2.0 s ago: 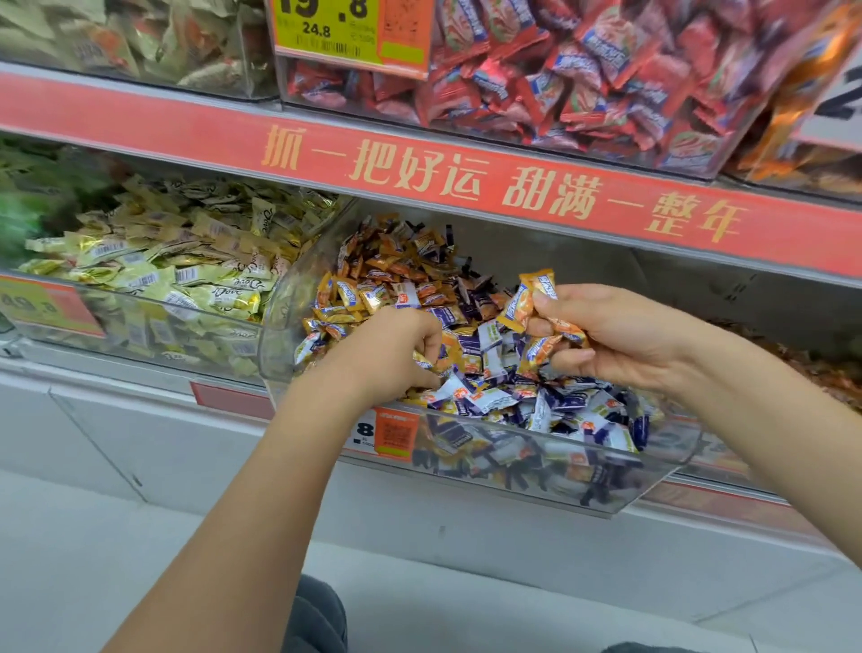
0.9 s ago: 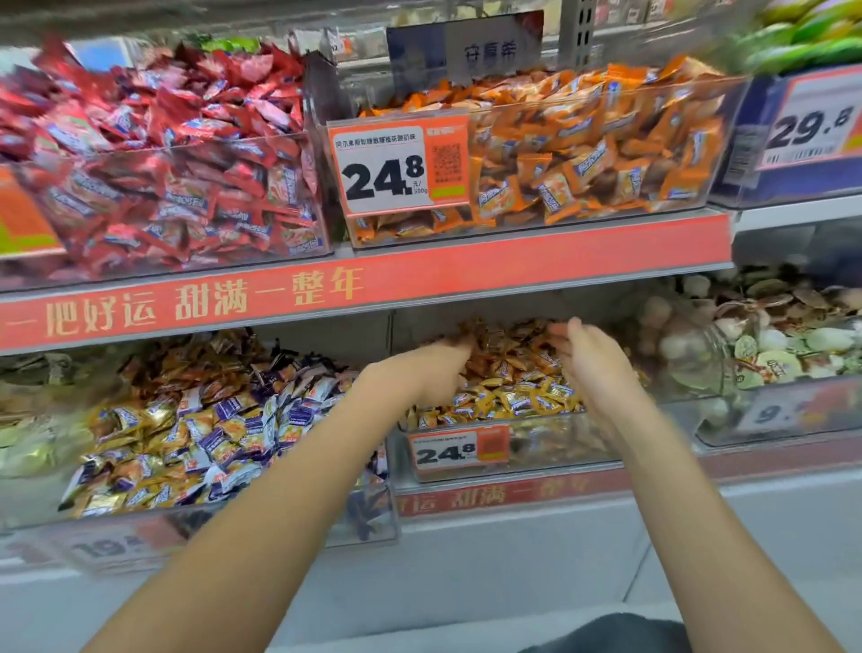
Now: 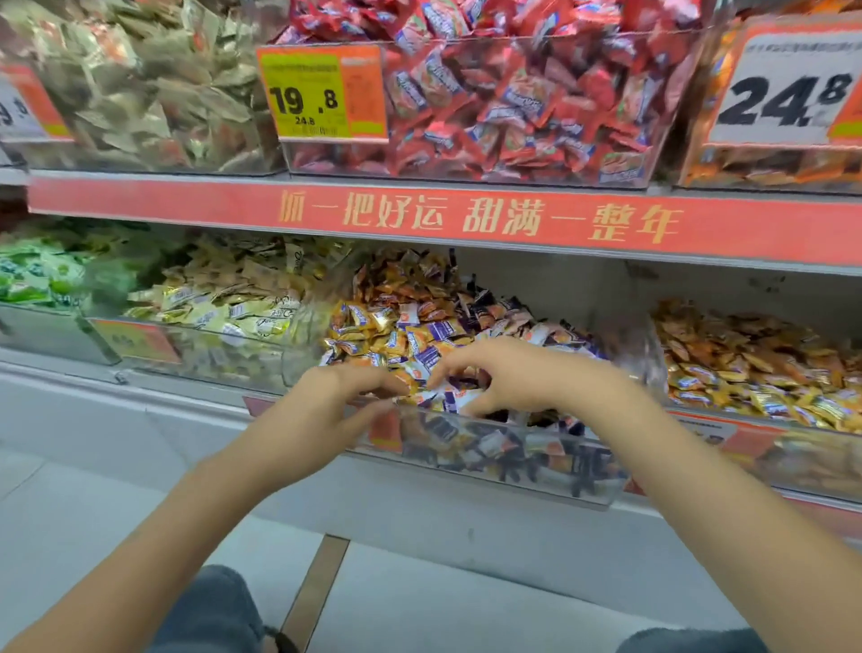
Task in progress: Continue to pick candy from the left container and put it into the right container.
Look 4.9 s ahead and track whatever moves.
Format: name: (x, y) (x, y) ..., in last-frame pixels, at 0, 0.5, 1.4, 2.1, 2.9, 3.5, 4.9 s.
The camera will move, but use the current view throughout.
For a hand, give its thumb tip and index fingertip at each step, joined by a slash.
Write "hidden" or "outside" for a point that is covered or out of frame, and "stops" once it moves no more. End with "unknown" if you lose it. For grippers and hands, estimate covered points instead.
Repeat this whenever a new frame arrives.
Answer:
handful of orange and gold candies: hidden hidden hidden hidden (449, 331) (459, 317) (432, 315)
handful of gold-wrapped candies: hidden hidden hidden hidden (374, 383) (414, 348) (384, 315)
left hand: (394, 401)/(410, 397) (390, 399)/(403, 376) (357, 370)/(382, 369) (360, 400)/(373, 378) (395, 403)/(390, 401) (422, 328)/(424, 336) (390, 311)/(382, 311)
right hand: (457, 413)/(427, 391) (411, 365)/(397, 344) (403, 405)/(367, 371) (384, 417)/(346, 383) (441, 346)/(431, 340) (452, 332)/(442, 332) (405, 349)/(402, 298)

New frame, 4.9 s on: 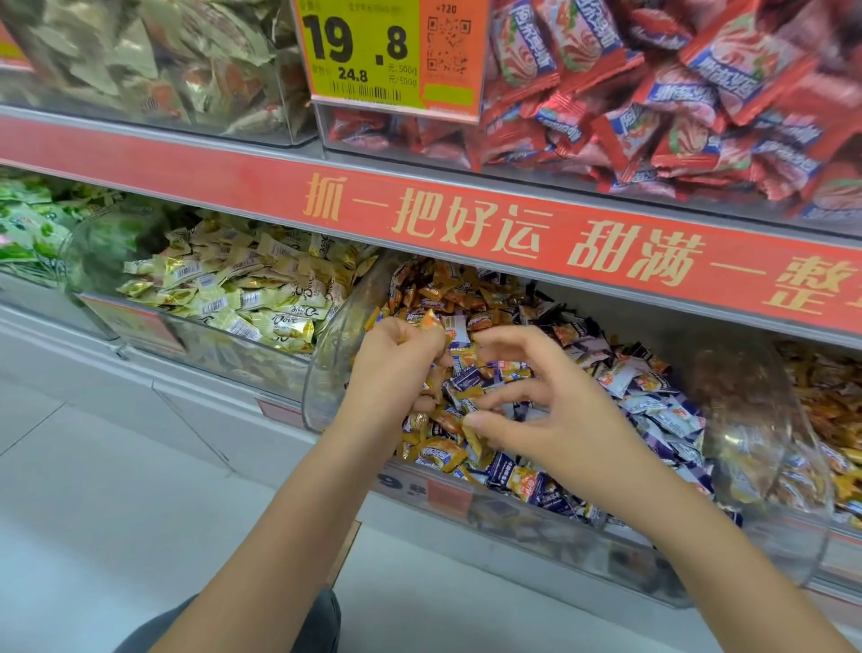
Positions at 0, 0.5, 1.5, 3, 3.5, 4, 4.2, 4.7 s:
handful of orange and gold candies: (504, 372) (493, 368) (475, 362) outside hidden hidden hidden hidden
handful of gold-wrapped candies: (432, 343) (360, 358) (368, 361) outside hidden hidden hidden hidden
left hand: (440, 339)/(430, 340) (360, 346)/(343, 361) (387, 367)/(382, 390) outside outside outside (719, 574)/(739, 579) (337, 435)/(367, 435)
right hand: (463, 412)/(465, 342) (430, 448)/(352, 389) (439, 391)/(422, 375) outside (858, 508)/(857, 434) outside (822, 514)/(780, 490) (392, 442)/(364, 349)

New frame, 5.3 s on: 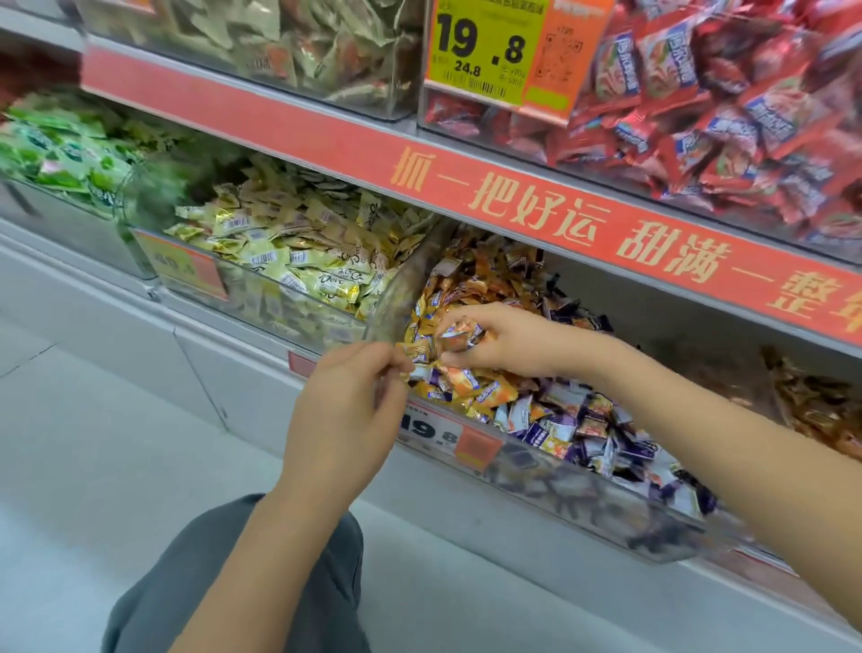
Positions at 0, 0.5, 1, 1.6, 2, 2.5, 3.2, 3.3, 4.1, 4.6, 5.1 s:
handful of orange-wrapped candies: (459, 335) (546, 314) (579, 329) outside (841, 449) hidden hidden hidden hidden hidden hidden
purple-wrapped candy: hidden (466, 283) (483, 314) hidden hidden hidden hidden hidden hidden hidden hidden
small bunch of orange candies: hidden hidden hidden hidden (481, 387) (498, 359) (418, 345) (412, 353) (410, 349) (470, 363) (818, 443)
handful of gold-wrapped candies: hidden hidden hidden hidden hidden hidden hidden hidden (458, 354) (527, 331) outside
left hand: (393, 369)/(413, 367) (474, 292)/(461, 284) (473, 315)/(478, 291) (502, 413)/(517, 413) (489, 404)/(504, 396) (494, 362)/(506, 346) (425, 336)/(448, 325) (421, 339)/(445, 336) (433, 313)/(426, 331) (492, 340)/(483, 335) (847, 424)/(842, 438)
right hand: (433, 356)/(426, 338) (519, 306)/(510, 327) (550, 331)/(548, 317) outside outside/(837, 386) (548, 399)/(532, 368) (453, 409)/(423, 357) (462, 390)/(404, 371) (450, 369)/(436, 346) (513, 343)/(500, 335) outside

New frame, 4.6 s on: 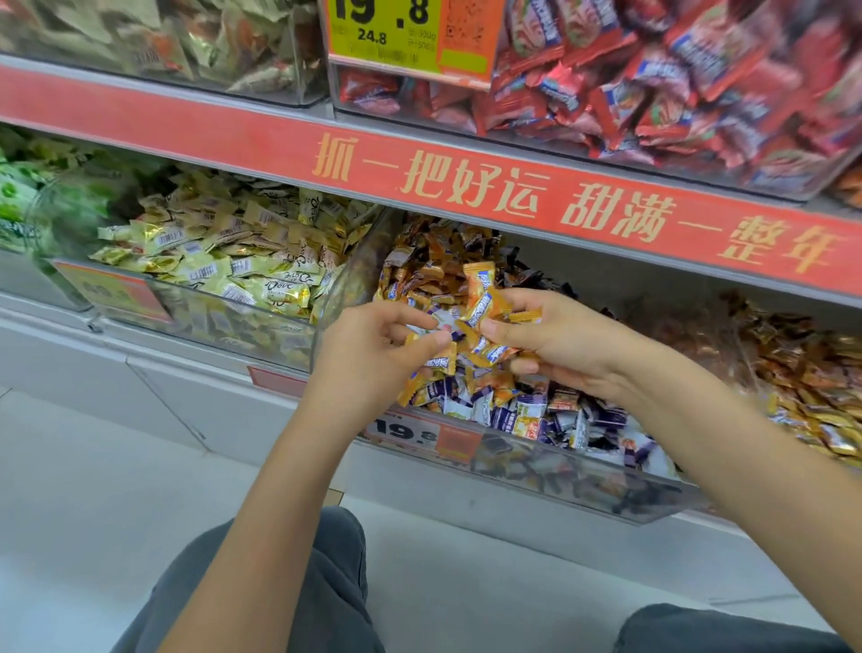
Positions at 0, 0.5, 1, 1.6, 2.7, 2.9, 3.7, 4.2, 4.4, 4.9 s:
small bunch of orange candies: (431, 355) (780, 391) hidden hidden hidden hidden hidden hidden hidden hidden
handful of gold-wrapped candies: (488, 312) outside hidden hidden hidden hidden hidden hidden hidden hidden
handful of orange-wrapped candies: hidden hidden hidden hidden (458, 324) (462, 318) (495, 359) (546, 343) (573, 342) (677, 379)
small bunch of orange and purple candies: hidden hidden hidden hidden hidden hidden hidden (458, 333) (463, 326) (493, 337)
left hand: (450, 328)/(441, 324) (807, 368)/(803, 384) (841, 358)/(820, 362) (425, 381)/(464, 396) (431, 324)/(436, 284) (434, 313)/(431, 293) (431, 386)/(431, 369) (481, 374)/(449, 321) (494, 372)/(464, 333) (509, 379)/(485, 349)
right hand: (473, 327)/(462, 320) (833, 366)/(846, 370) outside (781, 351)/(772, 361) (446, 324)/(427, 307) (442, 321)/(426, 309) (468, 370)/(470, 363) (509, 350)/(514, 333) (535, 341)/(539, 326) (637, 368)/(631, 360)

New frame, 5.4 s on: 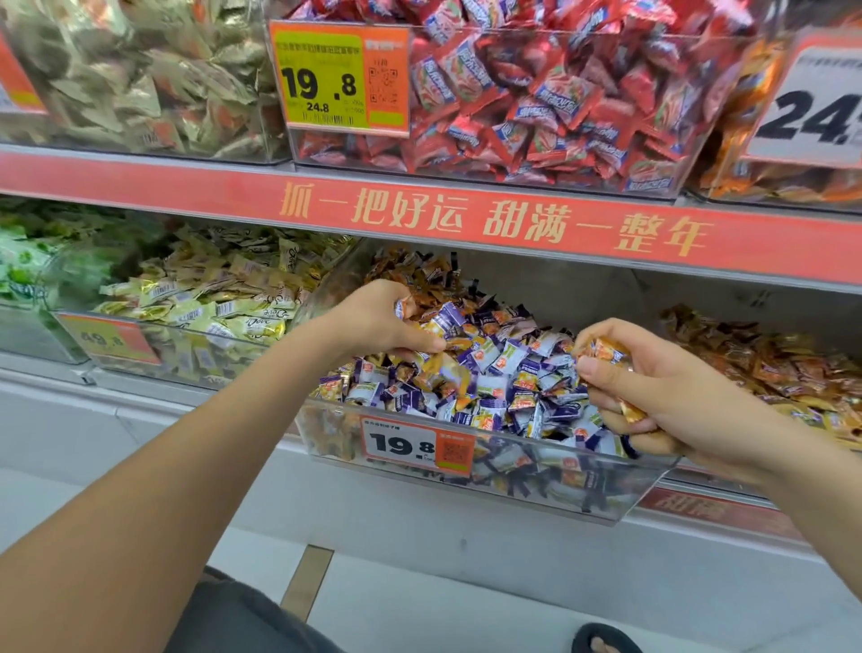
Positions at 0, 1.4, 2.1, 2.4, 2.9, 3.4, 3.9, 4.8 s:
small bunch of orange and purple candies: (428, 318) (702, 317) hidden hidden hidden hidden hidden hidden
handful of gold-wrapped candies: hidden hidden hidden hidden (421, 383) (459, 317) (456, 323) (449, 333)
left hand: (446, 341)/(410, 317) (725, 332)/(710, 308) (567, 332)/(589, 325) (407, 380)/(434, 368) (343, 387)/(369, 377) (364, 406)/(387, 396) (358, 360)/(381, 355) (424, 311)/(409, 304)
right hand: (572, 359)/(567, 357) (692, 352)/(690, 289) (734, 332)/(703, 319) (532, 366)/(505, 356) (409, 402)/(400, 377) (435, 326)/(439, 315) (448, 321)/(426, 331) (429, 311)/(413, 316)

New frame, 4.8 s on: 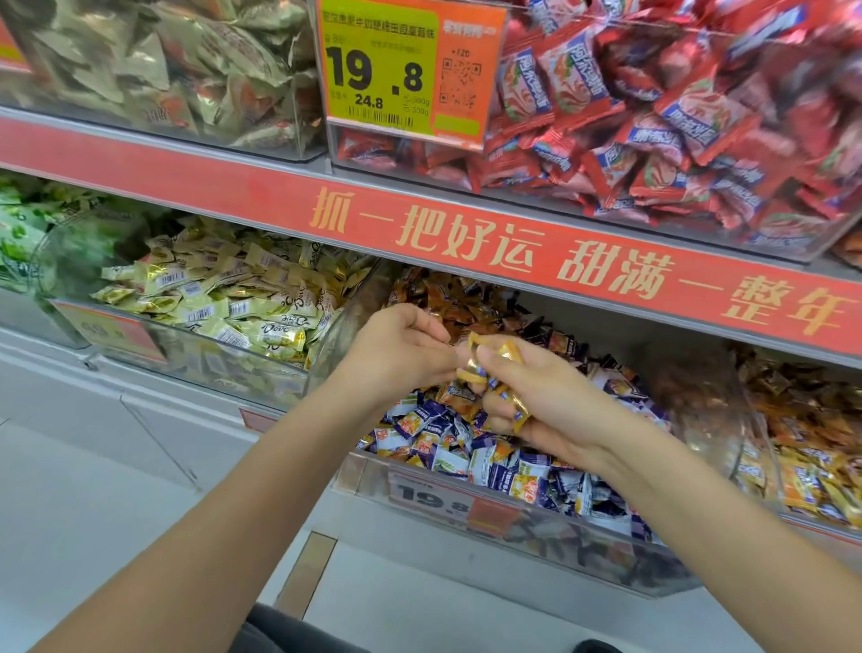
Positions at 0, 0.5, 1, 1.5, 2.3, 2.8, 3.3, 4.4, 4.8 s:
handful of gold-wrapped candies: (493, 374) (606, 398) (589, 406) outside hidden hidden hidden hidden hidden
orange-wrapped candy: hidden (488, 348) (553, 353) (846, 403) hidden hidden hidden hidden hidden
handful of orange and gold candies: hidden hidden hidden hidden hidden (366, 426) hidden (414, 384) (436, 372)
left hand: (467, 347)/(450, 336) (496, 355)/(490, 337) (544, 379)/(515, 345) (516, 383)/(500, 382) (337, 430)/(340, 427) (337, 444)/(339, 425) (331, 425)/(337, 413) (421, 385)/(425, 341) (416, 374)/(425, 348)
right hand: (473, 347)/(453, 348) (556, 347)/(575, 391) (560, 351)/(560, 375) (854, 389)/(857, 413) (364, 415)/(343, 383) (363, 449)/(336, 416) (315, 435)/(321, 454) (400, 349)/(395, 391) (443, 331)/(416, 365)

